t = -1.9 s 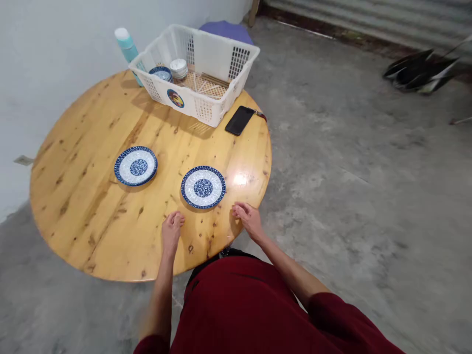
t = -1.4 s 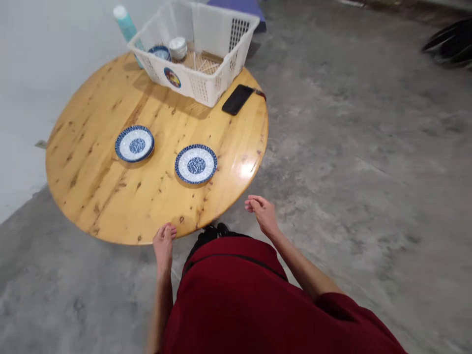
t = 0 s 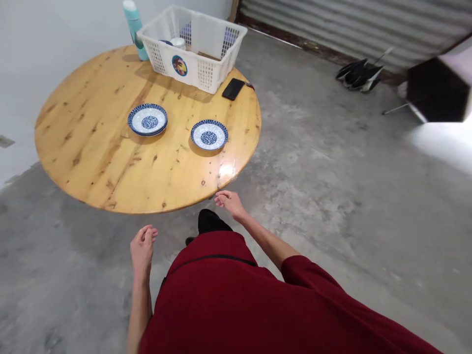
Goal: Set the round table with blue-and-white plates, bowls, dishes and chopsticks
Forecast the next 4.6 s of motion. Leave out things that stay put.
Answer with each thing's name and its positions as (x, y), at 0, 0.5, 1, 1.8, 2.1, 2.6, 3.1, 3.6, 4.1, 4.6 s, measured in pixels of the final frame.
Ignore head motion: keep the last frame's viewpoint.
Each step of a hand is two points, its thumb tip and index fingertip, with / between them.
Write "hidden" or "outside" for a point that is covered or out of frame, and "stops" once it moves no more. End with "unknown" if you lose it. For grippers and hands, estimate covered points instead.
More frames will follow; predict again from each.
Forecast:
blue-and-white plate: (147, 120) (147, 120) (147, 120) (147, 120) (147, 120) (147, 122) (141, 110) (130, 155) (131, 161) (137, 161)
left hand: (150, 229)/(153, 227) (135, 212)/(138, 212) (131, 181)/(134, 184) (138, 165)/(140, 168) (127, 153)/(130, 157) (129, 124)/(133, 126) unknown
right hand: (219, 197)/(216, 196) (213, 167)/(212, 168) (215, 143)/(214, 150) (217, 146)/(217, 146) (218, 149)/(220, 152) (165, 127)/(167, 128) (156, 118)/(160, 119) (145, 166)/(146, 164) (143, 174)/(144, 172) (147, 173)/(149, 172)

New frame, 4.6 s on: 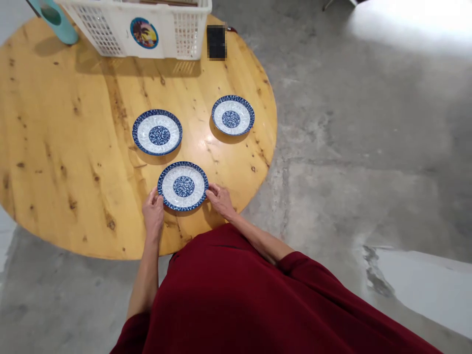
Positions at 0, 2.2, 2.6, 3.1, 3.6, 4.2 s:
left hand: (162, 196)/(160, 188) (170, 195)/(168, 199) (148, 223)/(149, 220) (156, 247)/(155, 242) (155, 265)/(156, 259) (79, 279)/(86, 268)
right hand: (206, 192)/(202, 189) (202, 192)/(200, 193) (239, 213)/(235, 210) (247, 220)/(243, 217) (249, 235)/(245, 231) (196, 255)/(196, 249)

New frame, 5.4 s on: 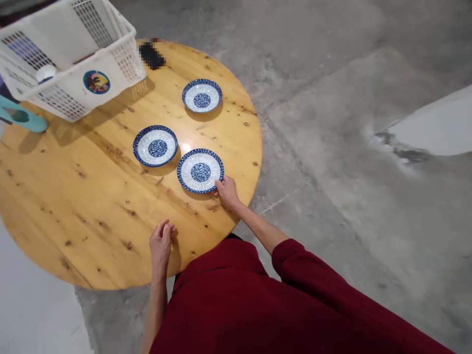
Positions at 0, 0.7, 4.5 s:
blue-and-white plate: (156, 146) (156, 146) (117, 223)
left hand: (169, 223)/(170, 221) (159, 222)/(162, 219) (104, 226)/(105, 214)
right hand: (215, 182)/(215, 181) (216, 182)/(216, 184) (143, 227)/(144, 225)

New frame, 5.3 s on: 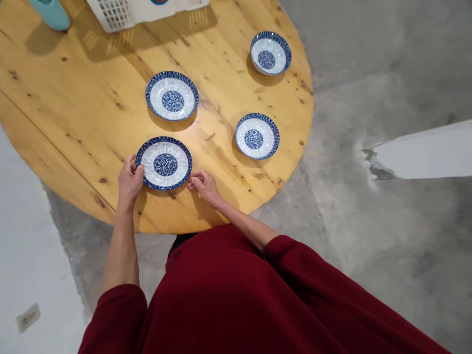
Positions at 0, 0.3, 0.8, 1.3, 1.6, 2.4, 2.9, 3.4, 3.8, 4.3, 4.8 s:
left hand: (144, 165)/(139, 156) (127, 177)/(126, 172) (118, 224)/(120, 217) (157, 236)/(155, 225) (152, 276)/(149, 260) (63, 290)/(71, 273) (76, 252)/(88, 236) (132, 175)/(138, 173) (141, 165)/(142, 170) (143, 169)/(142, 174) (137, 128)/(139, 135)
right hand: (191, 178)/(193, 177) (212, 194)/(213, 194) (224, 207)/(223, 206) (255, 238)/(251, 235) (248, 253)/(243, 247) (195, 271)/(195, 265) (184, 272)/(185, 264) (179, 197)/(179, 196) (175, 184)/(174, 186) (178, 189)/(176, 192) (191, 171)/(189, 174)

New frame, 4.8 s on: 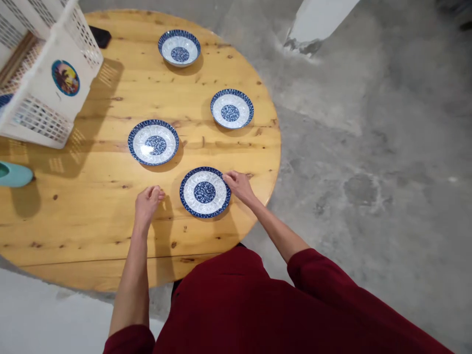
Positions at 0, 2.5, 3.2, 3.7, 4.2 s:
blue-and-white plate: (205, 192) (204, 202) stops
blue-and-white plate: (153, 143) (86, 219) (86, 217) (83, 219) (79, 223)
left hand: (162, 188)/(165, 192) (75, 241)/(82, 242) (76, 235)/(81, 238) unknown
right hand: (225, 176)/(223, 180) (118, 207)/(122, 211) (162, 253)/(162, 250) (175, 252)/(177, 248) (192, 260)/(191, 254)

